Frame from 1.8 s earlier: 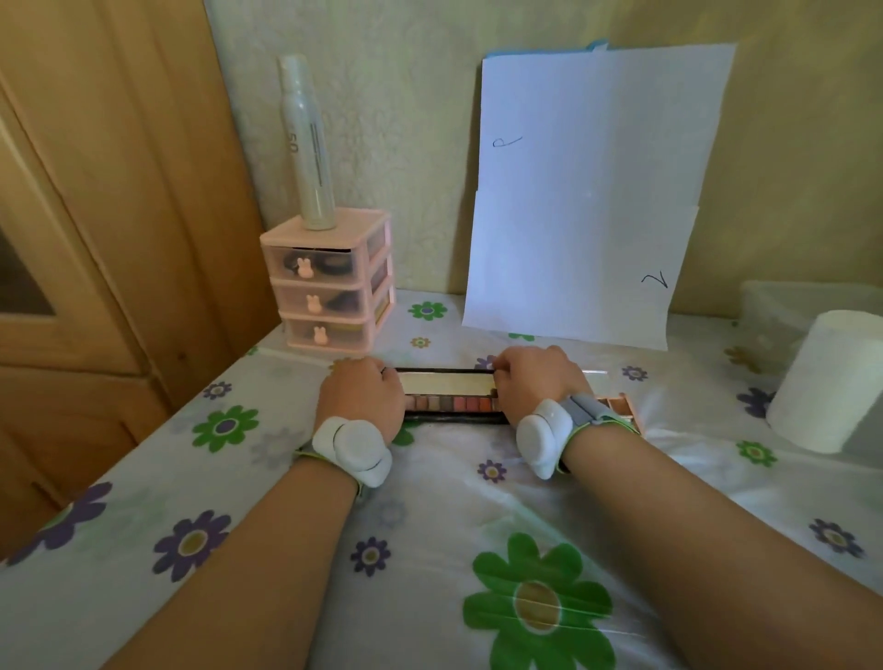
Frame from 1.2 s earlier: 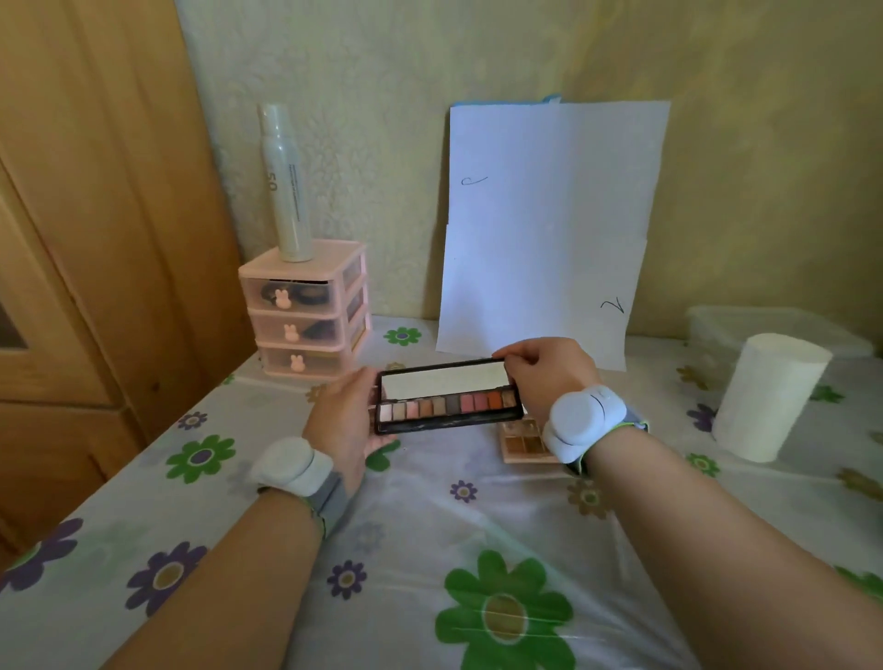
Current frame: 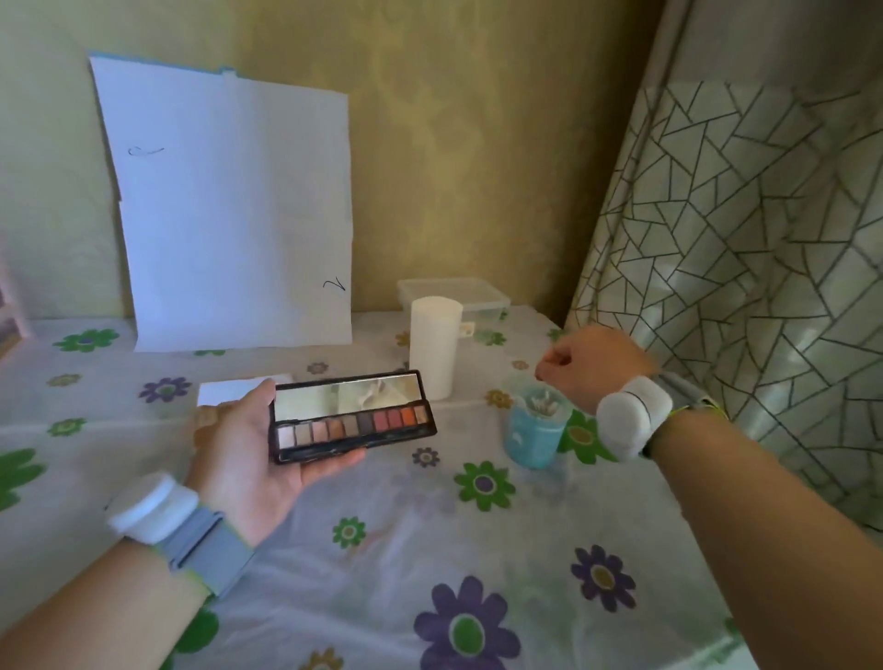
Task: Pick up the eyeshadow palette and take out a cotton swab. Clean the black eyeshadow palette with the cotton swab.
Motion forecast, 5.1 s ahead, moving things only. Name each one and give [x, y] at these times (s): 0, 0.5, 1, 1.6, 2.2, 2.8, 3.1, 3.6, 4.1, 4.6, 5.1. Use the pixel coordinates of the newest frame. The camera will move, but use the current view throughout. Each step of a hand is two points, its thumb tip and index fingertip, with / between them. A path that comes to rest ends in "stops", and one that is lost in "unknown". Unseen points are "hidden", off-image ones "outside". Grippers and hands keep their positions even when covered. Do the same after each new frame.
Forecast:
black eyeshadow palette: [350, 414] [356, 421] [352, 420] [356, 412] [268, 385] [210, 384] [214, 384] [206, 377] stops
cotton swab: hidden hidden hidden [538, 378] [302, 323] [198, 366] [195, 376] [165, 414] [169, 408] [162, 420] [157, 421]
left hand: [281, 379]/[327, 381] [285, 382]/[337, 385] [281, 379]/[334, 385] [287, 377]/[337, 381] [195, 357]/[248, 359] [127, 365]/[191, 358] [132, 363]/[197, 357] [110, 363]/[178, 355] stops
right hand: [539, 364]/[545, 382] [517, 390]/[530, 403] [530, 382]/[530, 393] [536, 361]/[539, 376] [340, 332]/[334, 327] [224, 380]/[213, 396] [223, 389]/[219, 400] [194, 427]/[191, 435] [196, 422]/[194, 432] [182, 430]/[182, 440] [179, 429]/[178, 439]

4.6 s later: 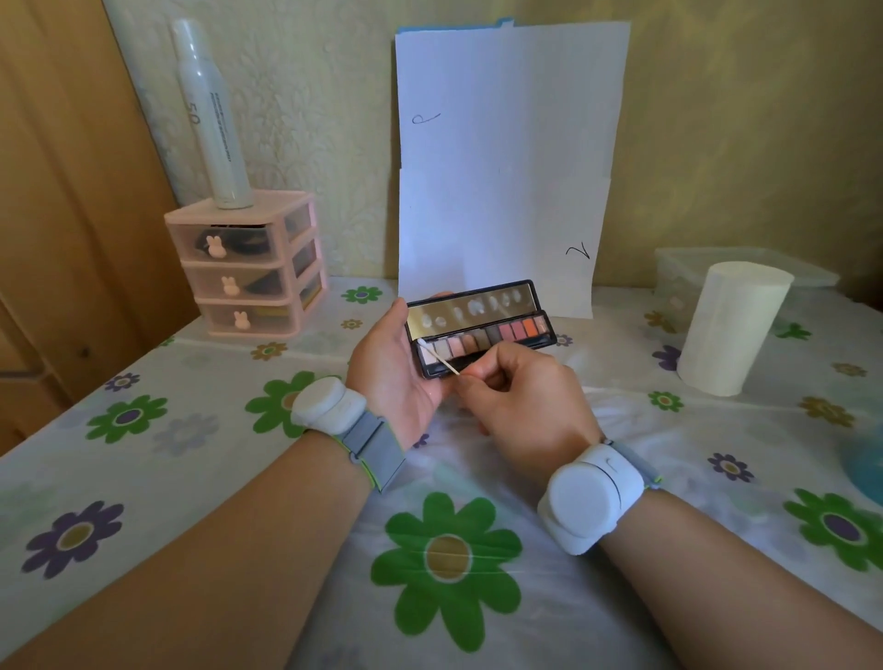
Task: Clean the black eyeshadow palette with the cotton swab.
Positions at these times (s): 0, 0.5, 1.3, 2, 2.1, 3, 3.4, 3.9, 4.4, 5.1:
cotton swab: [450, 366] [446, 366] [447, 365] [447, 364] [449, 358] [452, 357] [458, 355] [473, 347] [468, 348] [478, 345]
right hand: [464, 380]/[467, 389] [463, 377]/[463, 388] [464, 380]/[463, 387] [464, 378]/[464, 388] [469, 375]/[469, 386] [472, 375]/[469, 386] [478, 373]/[475, 382] [493, 366]/[490, 376] [488, 367]/[484, 377] [497, 362]/[490, 373]

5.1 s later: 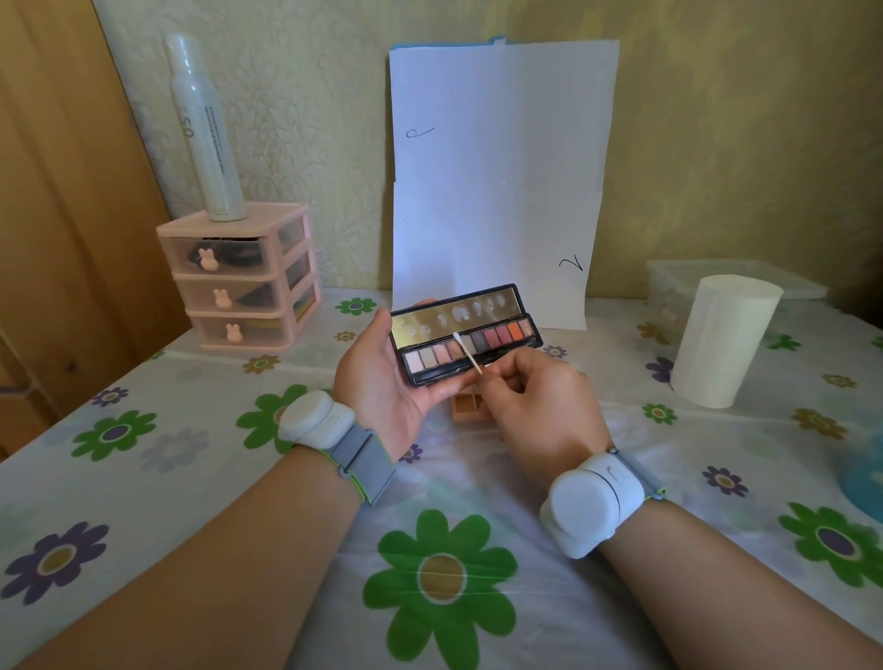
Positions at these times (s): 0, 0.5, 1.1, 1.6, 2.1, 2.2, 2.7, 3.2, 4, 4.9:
cotton swab: [472, 358] [483, 353] [487, 350] [492, 349] [484, 351] [487, 349] [502, 342] [508, 340] [519, 338] [524, 335]
right hand: [491, 375]/[485, 386] [503, 369]/[498, 381] [510, 368]/[505, 377] [514, 369]/[508, 376] [506, 370]/[502, 378] [509, 368]/[505, 376] [526, 360]/[519, 371] [530, 359]/[523, 367] [540, 355]/[533, 363] [542, 352]/[534, 362]

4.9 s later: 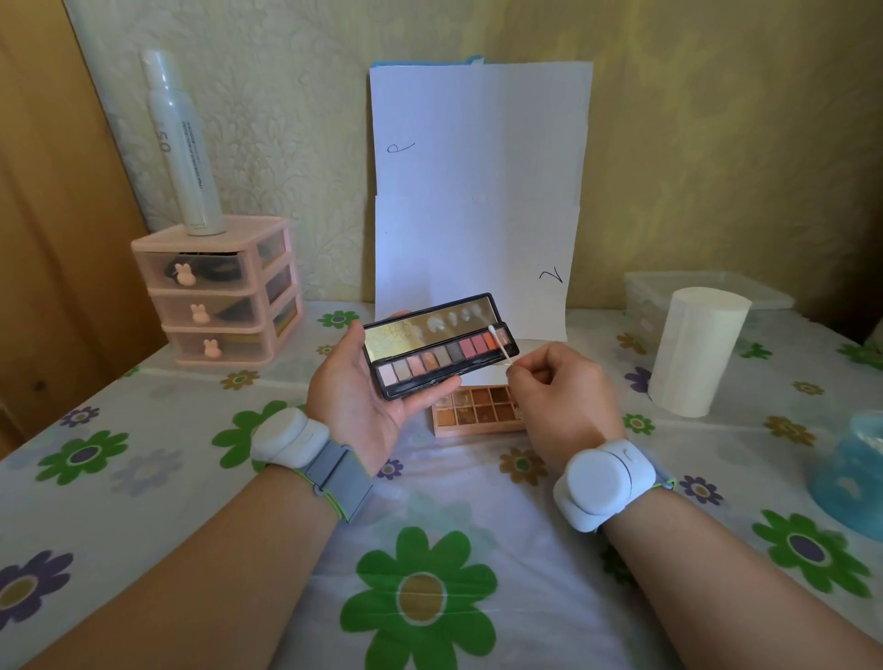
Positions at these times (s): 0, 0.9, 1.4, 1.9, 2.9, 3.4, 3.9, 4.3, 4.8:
black eyeshadow palette: [440, 344] [438, 343] [437, 343] [436, 342] [450, 349] [454, 353] stops
cotton swab: [504, 348] [506, 347] [514, 345] [516, 344] [437, 373] [435, 380] [439, 375] stops
left hand: [367, 324]/[414, 323] [367, 323]/[410, 322] [364, 323]/[412, 322] [363, 324]/[411, 322] [373, 323]/[423, 326] [379, 324]/[430, 328] stops
right hand: [521, 365]/[514, 375] [525, 364]/[517, 374] [531, 362]/[523, 370] [535, 362]/[527, 370] [461, 384]/[450, 385] [461, 387]/[450, 388] [467, 381]/[456, 383] stops

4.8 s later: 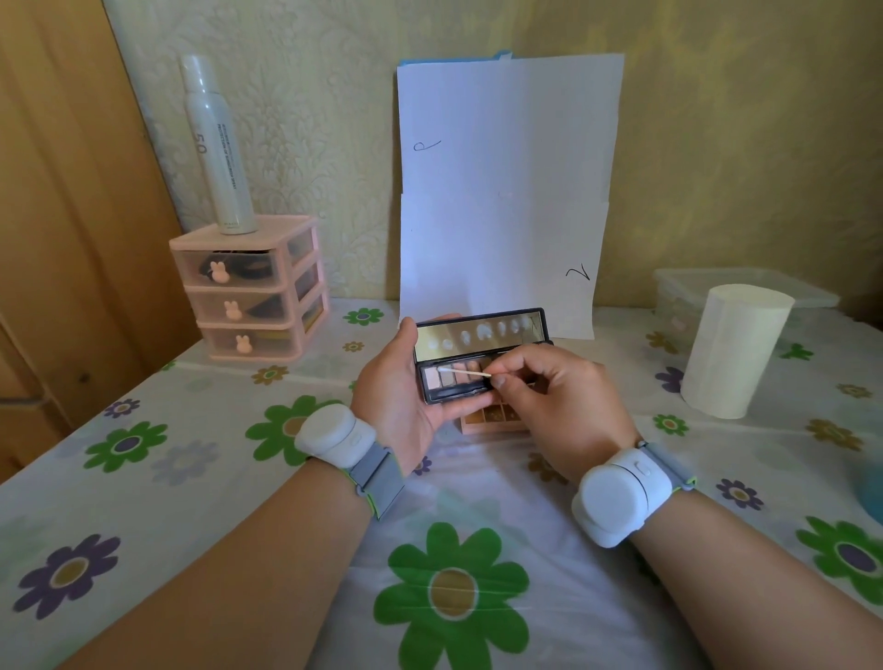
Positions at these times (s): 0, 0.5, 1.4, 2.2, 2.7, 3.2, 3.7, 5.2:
cotton swab: [470, 372] [469, 373] [481, 373] [481, 374] [480, 372] [481, 366] [489, 362] [492, 363]
right hand: [500, 374]/[489, 378] [498, 375]/[487, 379] [510, 375]/[499, 379] [510, 376]/[499, 382] [509, 374]/[497, 379] [512, 366]/[500, 372] [521, 362]/[510, 368] [521, 361]/[510, 368]

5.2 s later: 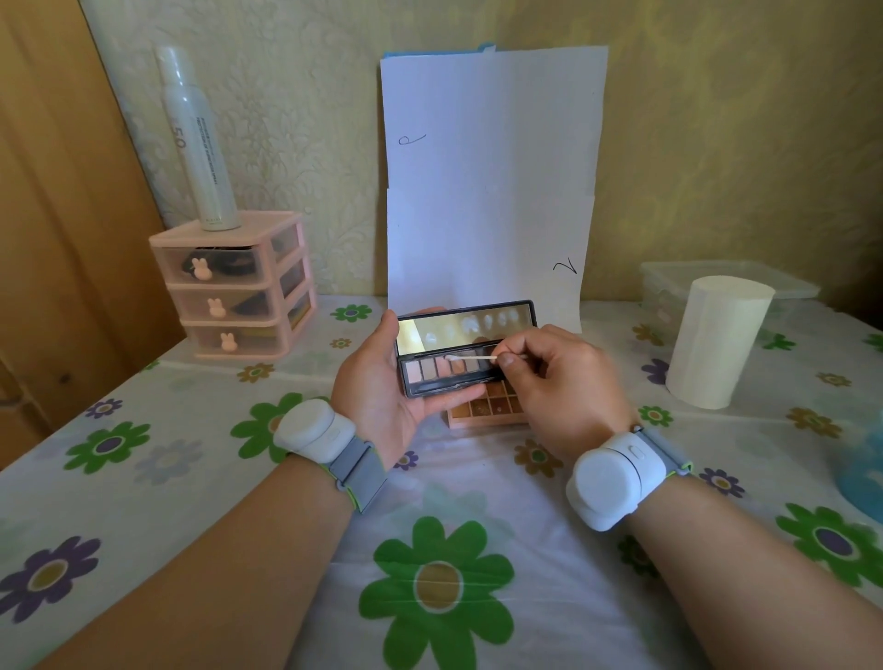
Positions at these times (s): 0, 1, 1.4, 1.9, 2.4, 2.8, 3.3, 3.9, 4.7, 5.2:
cotton swab: [477, 358] [479, 365] [488, 358] [489, 360] [487, 359] [500, 344] [501, 355] [502, 350] stops
left hand: [395, 314]/[448, 321] [391, 312]/[442, 321] [394, 310]/[441, 321] [392, 311]/[440, 321] [391, 312]/[438, 323] [394, 312]/[427, 323] [391, 313]/[430, 322] [392, 312]/[433, 325] [392, 313]/[432, 323] [387, 311]/[430, 318]
right hand: [506, 355]/[496, 362] [510, 358]/[498, 366] [519, 352]/[506, 359] [518, 355]/[506, 362] [518, 354]/[506, 362] [533, 342]/[520, 349] [532, 349]/[519, 356] [533, 346]/[519, 352] [541, 341]/[528, 350] [539, 345]/[528, 352]

